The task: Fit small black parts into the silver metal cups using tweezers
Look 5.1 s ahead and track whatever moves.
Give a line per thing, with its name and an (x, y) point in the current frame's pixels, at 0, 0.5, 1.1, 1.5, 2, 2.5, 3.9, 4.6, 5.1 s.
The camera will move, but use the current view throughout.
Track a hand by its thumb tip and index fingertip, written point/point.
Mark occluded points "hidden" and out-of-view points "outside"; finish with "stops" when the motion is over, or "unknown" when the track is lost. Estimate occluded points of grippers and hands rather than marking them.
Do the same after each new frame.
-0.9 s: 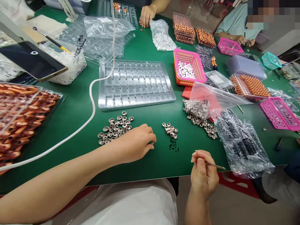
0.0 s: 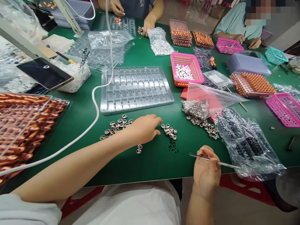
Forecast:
metal tweezers: (213, 161) (210, 157) (207, 157) (200, 159) (197, 156) (195, 156) (191, 160) (190, 162) (201, 167)
silver metal cup: (163, 126) (164, 128) (167, 139) (168, 148) (166, 147) (167, 147) (167, 150) stops
left hand: (158, 131)/(160, 124) (163, 128)/(163, 127) (169, 154)/(175, 153) (168, 150)/(171, 148) (166, 149)/(169, 147) (166, 149)/(169, 148) (166, 151)/(169, 151) stops
right hand: (214, 159)/(206, 152) (214, 157)/(202, 151) (198, 154)/(199, 149) (188, 155)/(191, 152) (185, 154)/(187, 152) (184, 154)/(185, 152) (180, 157)/(180, 154) (179, 159)/(179, 155) (188, 161)/(191, 160)

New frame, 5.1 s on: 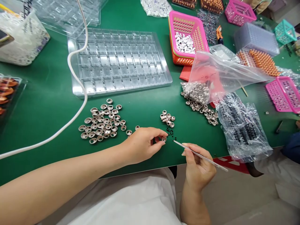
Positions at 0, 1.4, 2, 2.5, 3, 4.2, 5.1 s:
metal tweezers: (201, 156) (193, 168) (191, 171) (191, 173) (208, 180) (183, 182) (184, 188)
silver metal cup: (164, 139) (167, 144) (167, 144) (167, 144) (168, 146) (171, 160) (172, 162)
left hand: (163, 142)/(167, 139) (167, 147)/(168, 144) (167, 147)/(166, 145) (166, 147)/(166, 144) (169, 150)/(168, 146) (175, 167)/(171, 162) (171, 162)/(173, 163)
right hand: (187, 150)/(190, 149) (177, 157)/(180, 155) (175, 158)/(179, 156) (174, 159)/(178, 157) (195, 164)/(189, 158) (177, 170)/(169, 165) (187, 182)/(170, 168)

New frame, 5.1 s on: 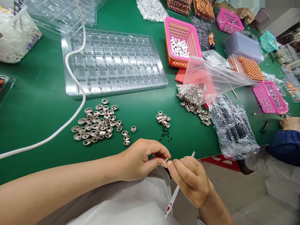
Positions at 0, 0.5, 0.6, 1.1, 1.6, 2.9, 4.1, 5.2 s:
metal tweezers: (179, 186) (180, 186) (179, 184) (179, 183) (178, 185) (206, 159) (201, 146) (198, 149)
silver metal cup: (168, 161) (169, 161) (168, 160) (168, 160) (168, 161) (151, 139) hidden hidden
left hand: (167, 161)/(169, 162) (167, 161)/(170, 163) (167, 161)/(171, 160) (166, 159)/(171, 162) (164, 161)/(171, 163) (151, 143)/(155, 143) (169, 125)/(168, 127) (162, 139)/(163, 141)
right hand: (182, 179)/(166, 167) (183, 179)/(167, 168) (181, 178)/(167, 168) (181, 177)/(166, 167) (179, 178)/(167, 170) (205, 154)/(193, 147) (197, 143)/(196, 142) (190, 147)/(189, 144)

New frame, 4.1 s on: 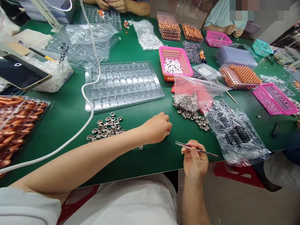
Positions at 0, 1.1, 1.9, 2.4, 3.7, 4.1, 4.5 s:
metal tweezers: (197, 149) (193, 152) (183, 150) (182, 150) (181, 153) (186, 152) (185, 147)
left hand: (167, 131)/(167, 133) (158, 143)/(160, 146) (154, 138)/(157, 138) (154, 139)/(157, 139) stops
right hand: (193, 147)/(191, 146) (186, 150)/(185, 147) (173, 148)/(174, 147) (172, 148)/(173, 148) (172, 151)/(172, 149) (176, 149)/(177, 148) (176, 144)/(177, 142)

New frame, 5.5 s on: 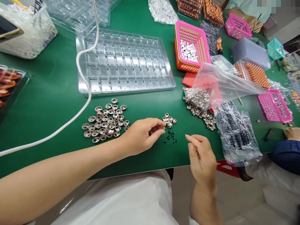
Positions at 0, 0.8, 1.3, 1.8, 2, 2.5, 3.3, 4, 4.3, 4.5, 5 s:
metal tweezers: (210, 152) (183, 141) (179, 145) (186, 151) (180, 152) (181, 145) (182, 143) (167, 138) (179, 147) (184, 147) (193, 149)
silver metal cup: (162, 128) (162, 126) (162, 126) hidden hidden hidden (163, 125) (152, 110) (152, 110) (151, 108) (155, 114)
left hand: (163, 131)/(165, 129) (162, 130)/(165, 128) (163, 129)/(165, 128) (164, 141)/(165, 140) (164, 145)/(167, 143) (166, 143)/(169, 142) (163, 126)/(164, 127) (158, 109)/(154, 109) (158, 110)/(156, 110) (156, 107)/(154, 108) (160, 114)/(158, 114)
right hand: (190, 146)/(186, 137) (178, 137)/(174, 136) (176, 142)/(168, 134) (186, 149)/(178, 139) (181, 150)/(175, 139) (171, 145)/(175, 135) (175, 138)/(172, 139) (169, 136)/(158, 128) (179, 144)/(171, 137) (182, 145)/(176, 139) (179, 143)/(178, 135)

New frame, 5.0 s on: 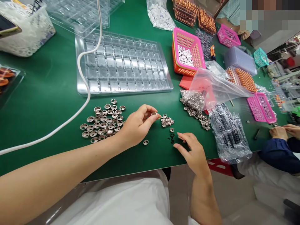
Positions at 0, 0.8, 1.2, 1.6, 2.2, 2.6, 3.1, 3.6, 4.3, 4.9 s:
metal tweezers: (190, 148) (204, 149) (202, 154) (195, 151) (191, 152) (194, 151) (192, 153) stops
silver metal cup: (154, 114) (165, 141) stops
left hand: (159, 115)/(157, 114) (164, 143)/(168, 141) stops
right hand: (177, 143)/(176, 135) (205, 147)/(192, 143) (190, 151)/(189, 146) (184, 148)/(183, 144) (180, 150)/(180, 145) (184, 148)/(183, 144) (182, 150)/(181, 147) stops

